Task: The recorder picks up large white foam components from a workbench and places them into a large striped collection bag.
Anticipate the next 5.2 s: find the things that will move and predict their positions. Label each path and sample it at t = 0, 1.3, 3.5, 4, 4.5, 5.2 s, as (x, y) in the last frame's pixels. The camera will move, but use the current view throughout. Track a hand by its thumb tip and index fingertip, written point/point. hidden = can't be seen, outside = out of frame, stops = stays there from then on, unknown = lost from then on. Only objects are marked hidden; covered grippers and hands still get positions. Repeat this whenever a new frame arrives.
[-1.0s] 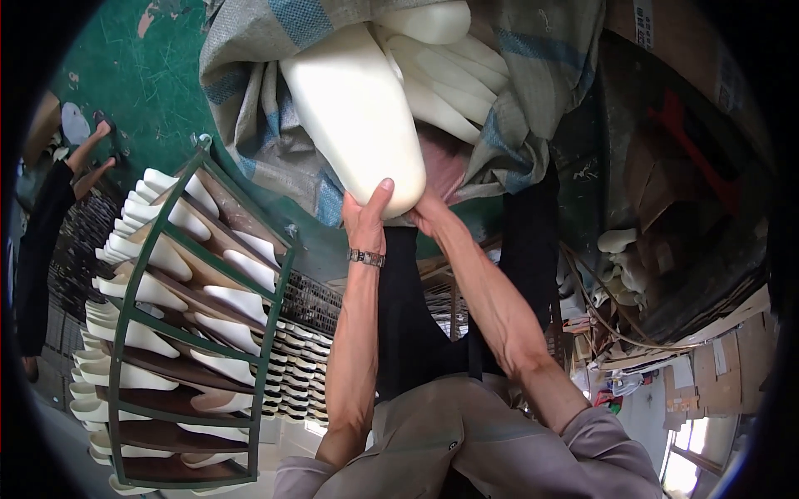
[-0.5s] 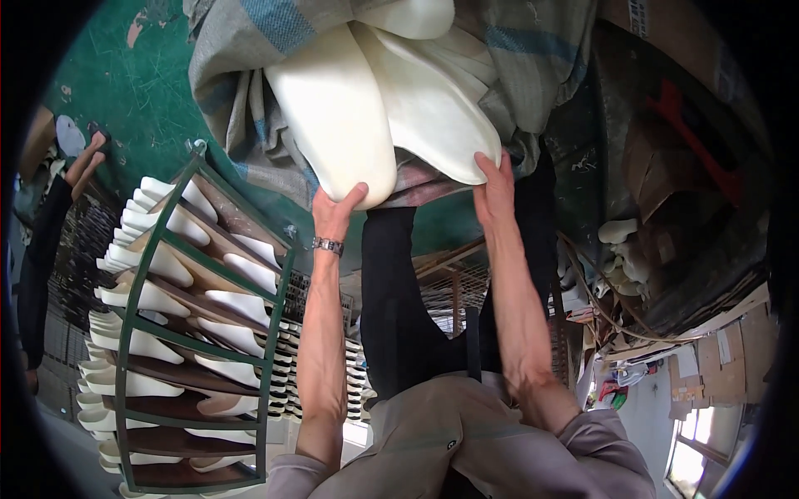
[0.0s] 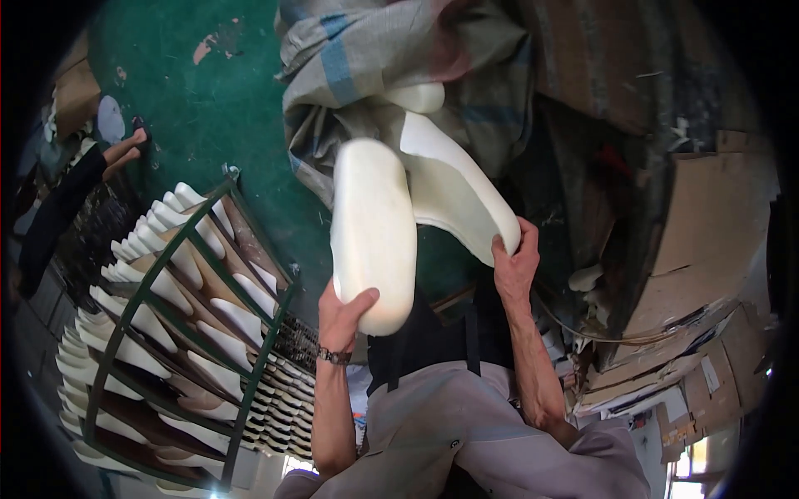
white foam shell: (373, 235) (727, 397) hidden hidden hidden hidden
white foam shell: (459, 187) (699, 440) hidden hidden hidden hidden
white foam shell: (415, 97) (415, 97) (415, 97) (415, 97) (415, 97) (469, 124)
white foam shell: hidden hidden hidden (372, 14) (394, 11) (395, 39)
large striped woven sack: (406, 81) (406, 81) hidden (367, 80) (398, 76) (398, 76)
left hand: (375, 290)/(364, 265) (608, 441)/(649, 413) unknown
right hand: (499, 237)/(515, 217) (651, 440)/(672, 398) unknown

